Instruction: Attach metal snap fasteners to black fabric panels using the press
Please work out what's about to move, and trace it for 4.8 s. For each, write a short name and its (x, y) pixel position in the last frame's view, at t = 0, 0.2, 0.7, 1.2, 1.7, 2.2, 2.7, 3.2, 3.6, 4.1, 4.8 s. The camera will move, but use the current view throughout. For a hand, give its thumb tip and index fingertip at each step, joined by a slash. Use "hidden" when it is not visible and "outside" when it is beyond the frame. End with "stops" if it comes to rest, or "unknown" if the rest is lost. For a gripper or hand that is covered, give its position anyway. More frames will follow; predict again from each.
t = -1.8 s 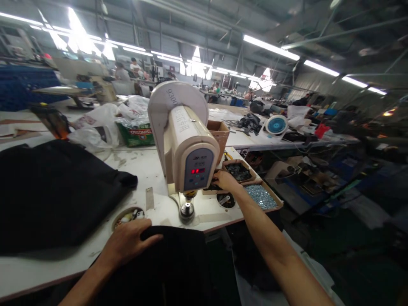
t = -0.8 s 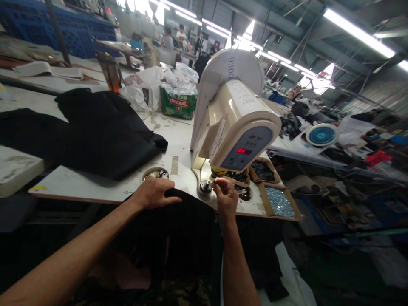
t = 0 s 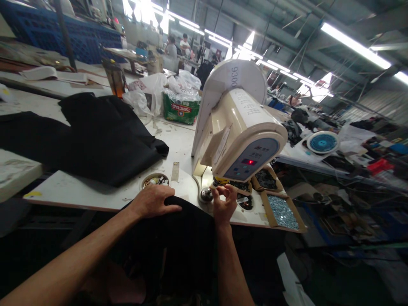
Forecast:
black fabric panel: (175, 240) (175, 239) (178, 238) (175, 239) (169, 241) (175, 240) (179, 237) (183, 234) (170, 240) stops
right hand: (213, 188)/(223, 187) (213, 188)/(223, 187) (214, 188)/(222, 187) (216, 188)/(220, 187) (205, 194)/(211, 192) (238, 220)/(234, 221) (248, 277)/(247, 280) (291, 203)/(287, 202) (276, 206)/(276, 206) (280, 205)/(278, 204) (257, 195)/(257, 194)

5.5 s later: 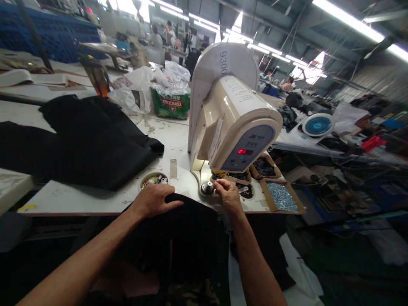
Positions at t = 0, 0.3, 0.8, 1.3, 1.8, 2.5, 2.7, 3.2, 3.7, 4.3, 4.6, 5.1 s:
small silver snap fastener part: (214, 182) (211, 182) (210, 183) (241, 181) (245, 177) (210, 183) (211, 183) (211, 183) (211, 185) (210, 185) stops
right hand: (214, 183)/(214, 183) (211, 184)/(210, 186) (210, 184)/(209, 184) (247, 180)/(246, 177) (245, 180)/(245, 178) (210, 183)/(212, 188) (210, 184)/(211, 187) (213, 187)/(212, 185) (213, 190)/(212, 185) stops

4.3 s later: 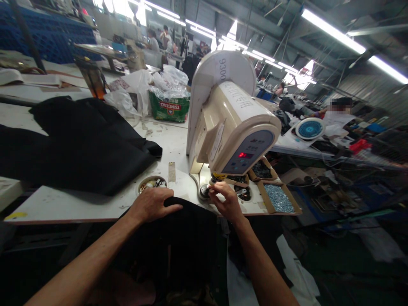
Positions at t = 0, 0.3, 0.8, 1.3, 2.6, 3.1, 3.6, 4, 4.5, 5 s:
black snap fastener cap: hidden hidden hidden hidden hidden (264, 165) (221, 184) (217, 186) (209, 187) (209, 186)
right hand: (212, 195)/(208, 188) (211, 197)/(211, 187) (212, 195)/(209, 188) (212, 197)/(212, 186) (259, 171)/(259, 171) (263, 164)/(263, 167) (222, 181)/(221, 185) (218, 186)/(217, 185) (208, 189)/(209, 188) (207, 189)/(208, 189)

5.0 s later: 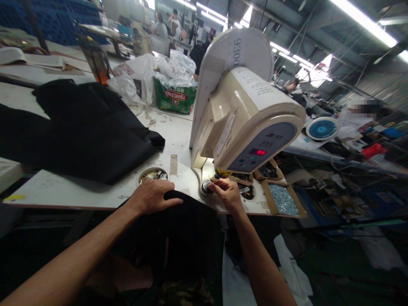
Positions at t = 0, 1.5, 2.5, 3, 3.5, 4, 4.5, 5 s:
black fabric panel: (178, 233) (177, 232) (170, 231) (186, 250) (210, 249) (212, 266) (195, 259) (203, 229)
left hand: (181, 199)/(167, 196) (181, 200)/(167, 197) (181, 199)/(165, 200) (199, 205)/(189, 213) (197, 206)/(200, 211) (211, 232)/(205, 234) (197, 242)/(190, 216) (201, 207)/(204, 197)
right hand: (210, 185)/(210, 185) (210, 187)/(210, 184) (187, 220)/(191, 204) (217, 230)/(210, 221) (230, 219)/(224, 216) (235, 245)/(229, 230) (221, 233)/(222, 226) (216, 212)/(211, 207)

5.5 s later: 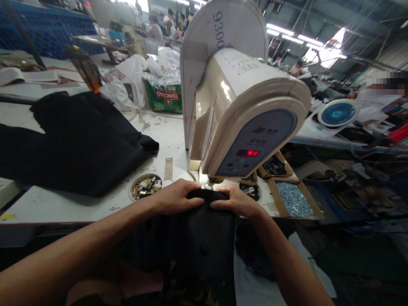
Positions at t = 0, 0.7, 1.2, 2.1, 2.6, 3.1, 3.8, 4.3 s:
black fabric panel: (194, 231) (192, 212) stops
left hand: (203, 201)/(202, 200) (206, 186)/(206, 183) unknown
right hand: (212, 207)/(210, 204) (213, 189)/(208, 184) (213, 189)/(208, 184) (212, 190)/(209, 185) (212, 191)/(206, 183) stops

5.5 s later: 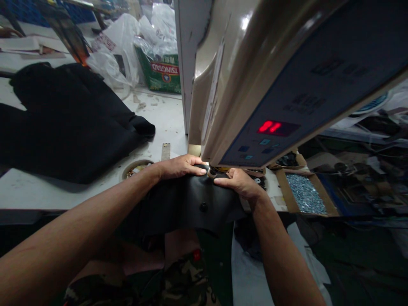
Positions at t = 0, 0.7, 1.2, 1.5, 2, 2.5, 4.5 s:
black fabric panel: (188, 204) (187, 206) outside outside outside outside hidden
left hand: (207, 175)/(211, 174) (207, 177)/(208, 177) (202, 256)/(205, 246) outside/(207, 281) outside unknown
right hand: (215, 183)/(209, 172) (216, 183)/(211, 175) (219, 268)/(218, 234) outside/(221, 298) outside outside unknown

